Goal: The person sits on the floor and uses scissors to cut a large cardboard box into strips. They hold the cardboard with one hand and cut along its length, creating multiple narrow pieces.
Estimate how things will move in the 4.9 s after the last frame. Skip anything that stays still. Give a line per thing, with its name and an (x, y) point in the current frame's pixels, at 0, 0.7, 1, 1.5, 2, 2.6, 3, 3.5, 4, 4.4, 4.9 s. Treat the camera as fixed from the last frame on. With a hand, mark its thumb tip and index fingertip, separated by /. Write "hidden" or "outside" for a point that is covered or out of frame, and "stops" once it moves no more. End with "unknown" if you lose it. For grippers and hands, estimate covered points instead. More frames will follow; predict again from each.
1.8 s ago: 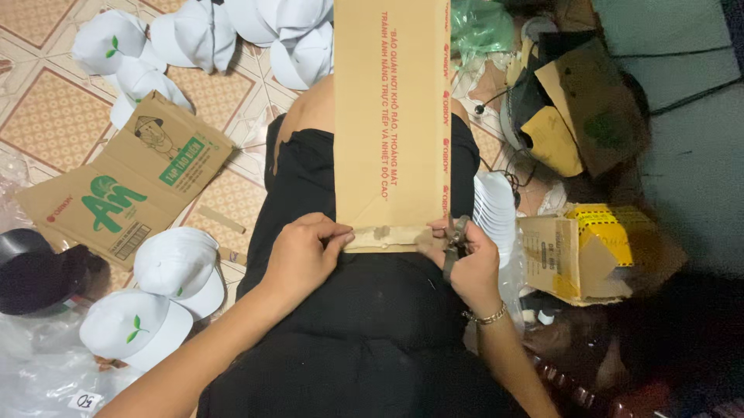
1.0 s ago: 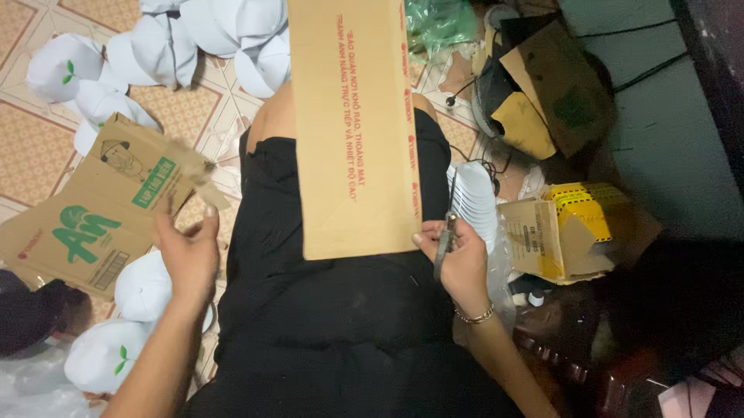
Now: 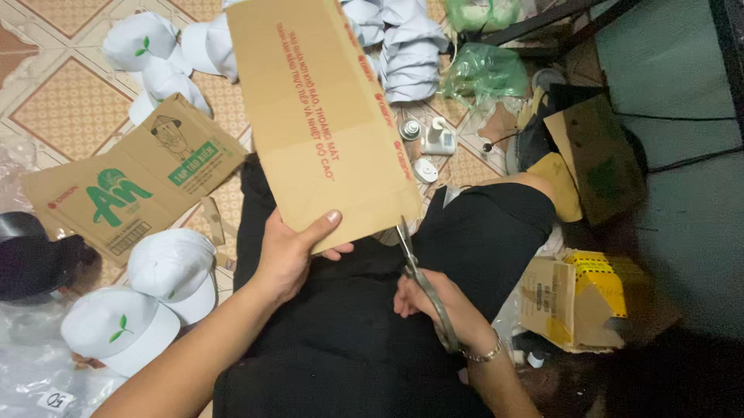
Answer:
cardboard panel with red text: (316, 110) (320, 115) (322, 115) (320, 116) (300, 115) (303, 116) (301, 121) (311, 126) (311, 134) (315, 140) (307, 138)
metal scissors: (417, 274) (416, 266) (418, 263) (414, 262) (404, 262) (405, 258) (399, 258) (394, 257) (392, 250) (389, 245) (386, 236)
long narrow cardboard strip with red logos: hidden hidden hidden hidden hidden (368, 119) (367, 123) (374, 121) (379, 128) stops
left hand: (335, 212)/(337, 203) (340, 223)/(338, 212) (338, 225)/(337, 212) (337, 225)/(337, 213) (325, 227)/(328, 216) (332, 244)/(334, 237) (332, 251)/(333, 247) (333, 262)/(334, 255) (333, 271)/(332, 261) (333, 278)/(332, 266) (329, 282)/(327, 271)
right hand: (405, 284)/(401, 298) (407, 271)/(403, 294) (408, 269)/(403, 291) (403, 269)/(399, 290) (389, 268)/(397, 300) (397, 257)/(400, 294) (385, 261)/(394, 297) (385, 256)/(388, 294) (384, 251)/(376, 289) (383, 244)/(378, 288) (375, 236)/(368, 278)

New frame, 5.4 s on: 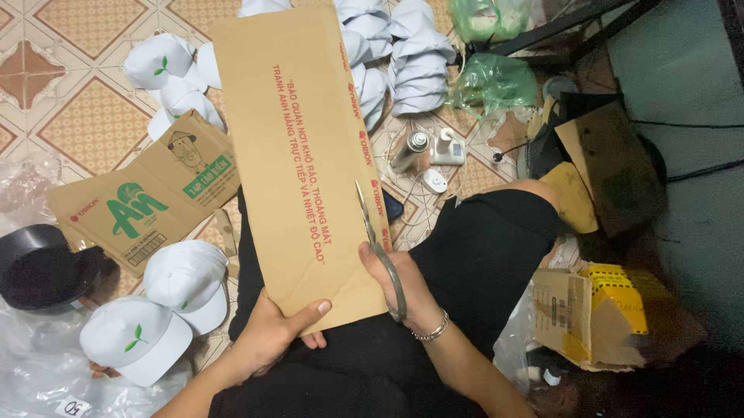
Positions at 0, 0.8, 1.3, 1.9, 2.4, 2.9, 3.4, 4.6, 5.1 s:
cardboard panel with red text: (298, 165) (313, 168) (321, 157) (339, 152) (353, 153) (366, 170) (371, 176) (393, 167) (379, 173)
metal scissors: (377, 245) (388, 237) (399, 224) (417, 211) (428, 205) (438, 193) (449, 182) (483, 122) (461, 112)
long narrow cardboard strip with red logos: (366, 153) (388, 147) (419, 136) (459, 131) (481, 139) (498, 148) (514, 141) (679, 77) (615, 44)
left hand: (327, 304)/(321, 291) (313, 212)/(310, 199) (324, 214)/(320, 200) (345, 223)/(343, 206) (357, 229)/(357, 212) (359, 239)/(361, 225) (362, 245)/(362, 229) (388, 134)/(378, 101) (374, 137)/(367, 109)
right hand: (365, 244)/(352, 274) (377, 235)/(360, 261) (389, 223)/(363, 247) (407, 212)/(380, 230) (420, 203)/(388, 225) (429, 191)/(404, 223) (435, 184)/(409, 213) (478, 112)/(428, 146) (450, 101)/(414, 128)

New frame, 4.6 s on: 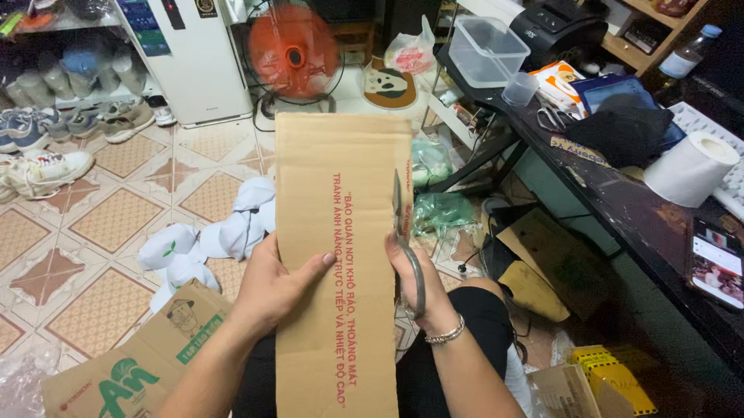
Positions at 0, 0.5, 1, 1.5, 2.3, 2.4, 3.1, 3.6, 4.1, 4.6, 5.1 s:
cardboard panel with red text: (338, 279) (331, 285) (330, 291) (334, 304) (327, 311) (308, 293) (210, 331) (193, 316) (192, 328) (198, 337) (198, 335)
metal scissors: (402, 239) (389, 234) (387, 231) (395, 219) (394, 223) (414, 236) (377, 298) (379, 354) (366, 348) (363, 344) (366, 353)
long narrow cardboard strip with red logos: (408, 215) (394, 203) (391, 198) (400, 195) (331, 318) stops
left hand: (330, 256)/(323, 235) (323, 259)/(319, 241) (324, 267)/(318, 246) (328, 276)/(322, 253) (319, 285)/(312, 263) (289, 267)/(280, 251) (274, 338)/(274, 327) (276, 312)/(278, 304) (277, 324)/(282, 317) (289, 336)/(290, 325) (288, 339)/(289, 328)
right hand: (393, 234)/(370, 261) (377, 228)/(361, 249) (375, 226)/(362, 249) (384, 209)/(363, 230) (389, 205)/(384, 238) (407, 228)/(398, 252) (355, 313)/(361, 324) (370, 359)/(366, 386) (356, 353)/(356, 390) (365, 342)/(358, 391) (368, 348)/(356, 395)

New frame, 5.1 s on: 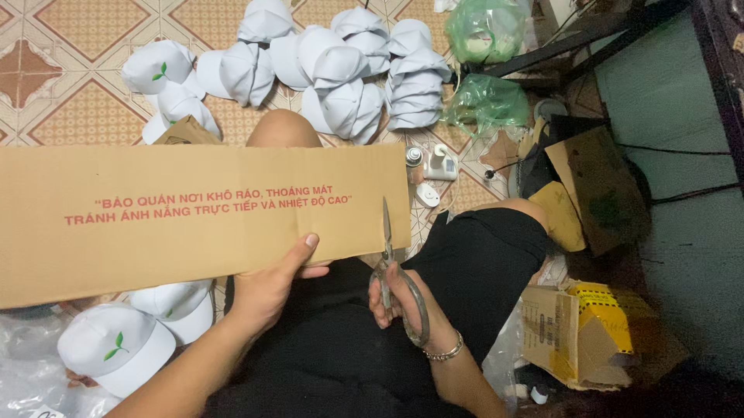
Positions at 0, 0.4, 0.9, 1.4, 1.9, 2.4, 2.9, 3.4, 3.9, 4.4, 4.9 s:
cardboard panel with red text: (203, 218) (203, 227) (195, 215) (213, 217) (212, 220) (216, 231) (233, 223) (195, 200) (235, 211) (240, 209) (252, 214)
metal scissors: (392, 264) (394, 256) (389, 261) (383, 265) (381, 266) (383, 260) (389, 255) (379, 281) (378, 270) (377, 268) (385, 262)
left hand: (309, 238)/(309, 225) (313, 247)/(315, 231) (290, 225)/(299, 223) (312, 230)/(320, 227) (315, 235)/(323, 236) (320, 242)/(329, 244) (310, 243)/(325, 239) (270, 209)/(280, 198) (306, 227)/(312, 216) (307, 228)/(316, 217) (319, 237)/(329, 229)
right hand: (396, 260)/(375, 301) (394, 257)/(383, 301) (391, 267)/(377, 298) (379, 271)/(368, 298) (380, 265)/(372, 307) (380, 263)/(373, 305) (384, 255)/(379, 299) (377, 286)/(367, 314) (373, 278)/(366, 308) (377, 271)/(371, 314) (381, 269)/(374, 311)

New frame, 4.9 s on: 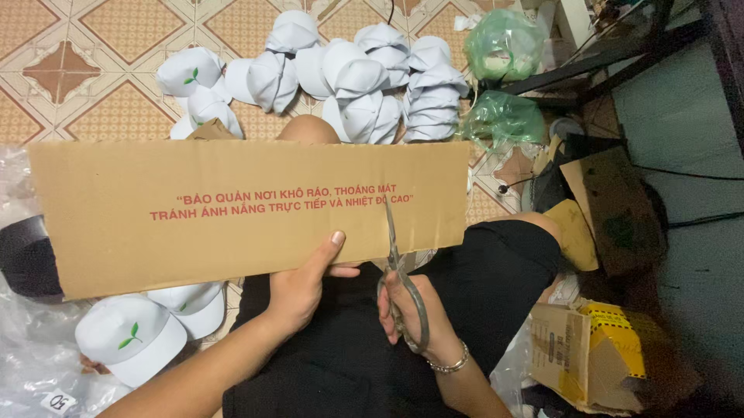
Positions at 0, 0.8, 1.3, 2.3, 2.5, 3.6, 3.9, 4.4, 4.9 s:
cardboard panel with red text: (273, 211) (278, 205) (281, 197) (289, 205) (288, 209) (302, 214) (258, 183) (300, 202) (306, 206)
metal scissors: (398, 266) (402, 260) (385, 270) (386, 264) (386, 264) (397, 256) (392, 282) (385, 273) (386, 272)
left hand: (336, 237)/(345, 230) (305, 229)/(313, 221) (315, 221)/(324, 211) (326, 233)/(333, 223) (324, 233)/(333, 225) (314, 246)/(324, 236) (279, 211)/(292, 202) (320, 232)/(334, 225) (327, 234)/(340, 228)
right hand: (394, 272)/(385, 314) (400, 274)/(390, 303) (378, 282)/(370, 303) (378, 271)/(378, 313) (383, 271)/(374, 312) (391, 265)/(389, 305) (394, 292)/(382, 319) (378, 287)/(375, 310) (391, 276)/(379, 320)

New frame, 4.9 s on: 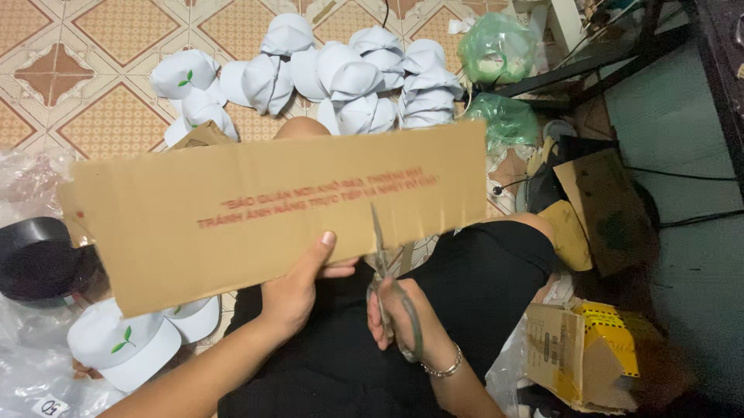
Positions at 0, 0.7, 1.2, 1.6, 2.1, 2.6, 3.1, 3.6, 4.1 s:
cardboard panel with red text: (305, 209) (304, 212) (323, 184) (331, 189) (343, 212) (345, 218) (358, 211) (338, 171) (361, 187)
left hand: (326, 237)/(339, 230) (324, 238)/(332, 230) (335, 215)/(341, 218) (350, 223)/(349, 233) (358, 243)/(356, 252) (356, 248)/(355, 258) (311, 251)/(329, 248) (316, 219)/(321, 212) (344, 235)/(350, 228)
right hand: (389, 278)/(378, 322) (375, 279)/(377, 316) (371, 291)/(369, 312) (369, 287)/(370, 319) (390, 277)/(373, 318) (385, 278)/(370, 315) (382, 274)/(386, 314) (372, 300)/(370, 318) (373, 285)/(375, 321)

